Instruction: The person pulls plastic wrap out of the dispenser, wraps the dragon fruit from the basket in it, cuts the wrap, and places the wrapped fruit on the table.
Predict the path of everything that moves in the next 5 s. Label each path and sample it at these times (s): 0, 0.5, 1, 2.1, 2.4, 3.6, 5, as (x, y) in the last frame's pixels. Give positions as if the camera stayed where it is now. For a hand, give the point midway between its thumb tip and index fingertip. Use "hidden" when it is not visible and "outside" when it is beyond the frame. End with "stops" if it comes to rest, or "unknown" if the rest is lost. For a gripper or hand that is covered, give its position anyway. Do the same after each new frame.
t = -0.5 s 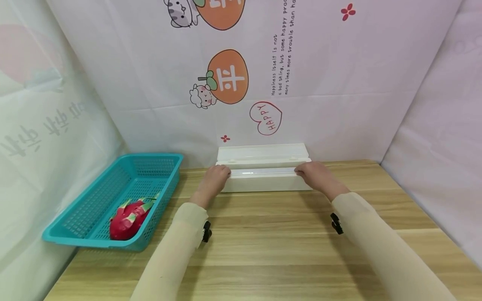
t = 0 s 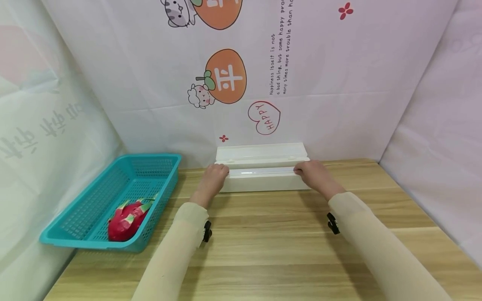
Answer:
right hand: (300, 172) (300, 171) (300, 171) (300, 169) (300, 170) (306, 171) (309, 168)

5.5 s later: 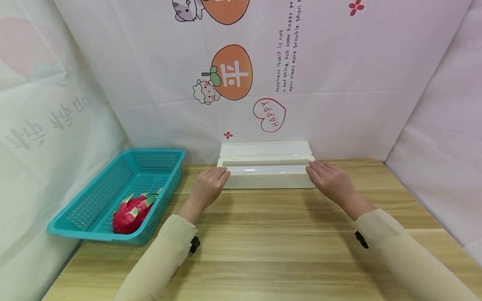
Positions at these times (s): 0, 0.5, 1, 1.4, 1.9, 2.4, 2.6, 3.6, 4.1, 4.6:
clear plastic wrap sheet: (267, 171) (268, 172) (268, 173) (269, 173) (270, 174) (271, 173) (272, 174) (275, 174) (274, 179) (274, 183)
left hand: (231, 172) (230, 175) (229, 176) (228, 177) (225, 178) (223, 179) (221, 179) (212, 175) (214, 182) (218, 187)
right hand: (315, 168) (316, 170) (320, 173) (322, 174) (329, 177) (335, 175) (342, 175) unknown

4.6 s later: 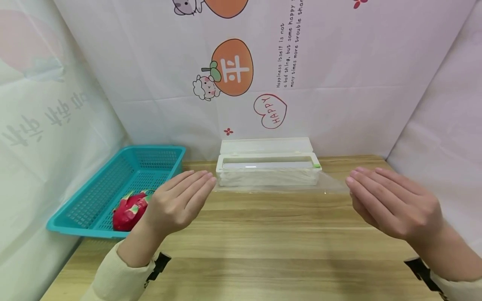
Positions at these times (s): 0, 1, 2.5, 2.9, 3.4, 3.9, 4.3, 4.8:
clear plastic wrap sheet: (276, 181) (274, 208) (271, 218) (271, 222) stops
left hand: (218, 184) (227, 227) (236, 265) (237, 269) stops
right hand: (359, 183) (346, 226) (319, 273) (317, 273) (318, 279) (318, 280) (319, 278) (319, 255)

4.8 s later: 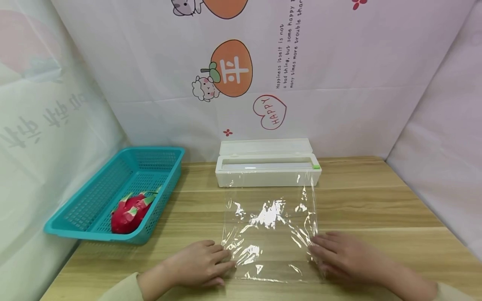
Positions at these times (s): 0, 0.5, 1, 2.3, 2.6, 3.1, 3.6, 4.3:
left hand: (235, 273) (232, 270) (222, 252) (169, 200) (159, 197) (146, 191) (144, 197) (146, 203)
right hand: (319, 257) (314, 230) stops

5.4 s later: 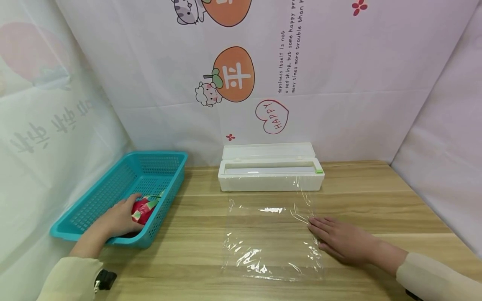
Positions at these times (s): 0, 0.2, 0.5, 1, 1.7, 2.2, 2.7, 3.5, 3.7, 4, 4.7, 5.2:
red dragon fruit: (136, 214) (136, 213) (136, 210) (135, 202) (132, 191) (130, 185) (135, 178) (165, 177) (177, 178) (193, 180) (219, 188) (234, 194)
left hand: (150, 210) (150, 210) (149, 208) (144, 204) (142, 193) (140, 190) (143, 184) (173, 186) (184, 187) (200, 189) (224, 197) (240, 204)

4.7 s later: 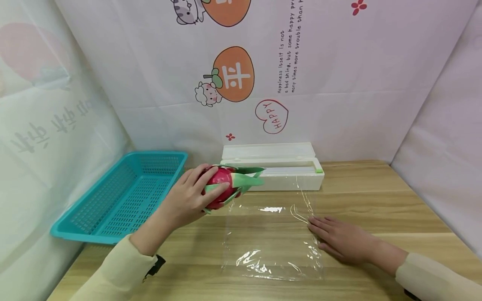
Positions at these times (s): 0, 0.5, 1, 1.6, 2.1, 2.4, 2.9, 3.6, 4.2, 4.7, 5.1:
red dragon fruit: (218, 187) (234, 193) (248, 201) (259, 206) (261, 206) (262, 205) stops
left hand: (224, 197) (240, 204) (253, 210) (264, 216) (265, 213) (268, 213) (271, 214) (272, 214) (274, 213) (273, 211) (272, 209)

